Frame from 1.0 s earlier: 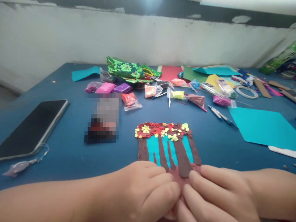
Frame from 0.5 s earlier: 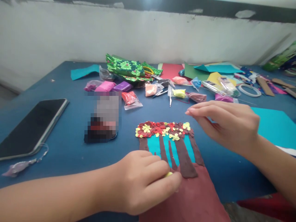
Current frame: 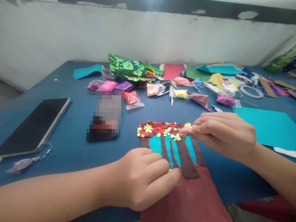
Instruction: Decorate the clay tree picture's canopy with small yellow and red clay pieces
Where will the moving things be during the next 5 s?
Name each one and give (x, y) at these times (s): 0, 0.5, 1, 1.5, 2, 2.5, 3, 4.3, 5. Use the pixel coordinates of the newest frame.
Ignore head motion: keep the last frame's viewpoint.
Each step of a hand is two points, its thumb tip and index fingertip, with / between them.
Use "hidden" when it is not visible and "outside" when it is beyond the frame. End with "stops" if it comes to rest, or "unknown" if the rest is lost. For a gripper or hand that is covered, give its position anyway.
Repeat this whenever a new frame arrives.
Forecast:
tiny yellow clay piece: hidden (180, 155) (178, 165) (177, 168) (172, 151) (171, 153) hidden hidden hidden
left hand: (169, 180)/(176, 174) (158, 156)/(163, 168) (164, 169)/(176, 170) (168, 167)/(173, 170) (166, 153)/(171, 155) (166, 154)/(171, 154) (161, 159)/(166, 165) (162, 164)/(161, 169) (164, 164)/(163, 168)
right hand: (186, 132)/(200, 142) (175, 156)/(193, 158) (176, 161)/(188, 164) (175, 166)/(187, 165) (178, 157)/(176, 154) (178, 153)/(175, 157) (181, 128)/(177, 127) (176, 134)/(177, 138) (183, 131)/(175, 136)

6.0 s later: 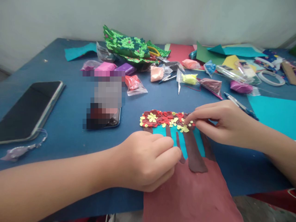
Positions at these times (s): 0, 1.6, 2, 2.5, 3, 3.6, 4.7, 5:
yellow clay lump: hidden hidden (193, 196) (176, 147) (181, 152) (185, 157) (187, 176) (191, 176)
left hand: (173, 157)/(169, 161) (196, 209)/(183, 203) (194, 200)/(176, 201) (171, 156)/(175, 169) (185, 174)/(172, 181) (181, 162)/(181, 177) (199, 192)/(177, 187) (194, 184)/(181, 189)

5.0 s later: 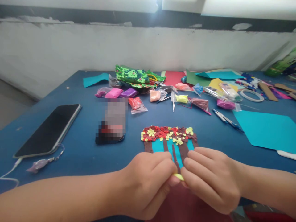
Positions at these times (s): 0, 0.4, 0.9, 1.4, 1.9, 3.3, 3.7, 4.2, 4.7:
yellow clay lump: (179, 177) (177, 180) (176, 173) (176, 169) (177, 165) (179, 172) (177, 170) (173, 164) (171, 157)
left hand: (177, 178)/(172, 188) (169, 172)/(172, 184) (169, 165)/(174, 173) (178, 173)/(180, 174) (165, 160)/(179, 159) (171, 168)/(182, 168) (175, 175)/(178, 173) (176, 170)/(177, 168) (173, 160)/(180, 164)
right hand: (186, 180)/(184, 179) (185, 178)/(182, 173) (182, 173)/(183, 170) (179, 174)/(182, 169) (181, 174)/(183, 167) (184, 173)/(176, 159) (188, 180)/(177, 166) (190, 185)/(179, 168) (191, 175)/(179, 163)

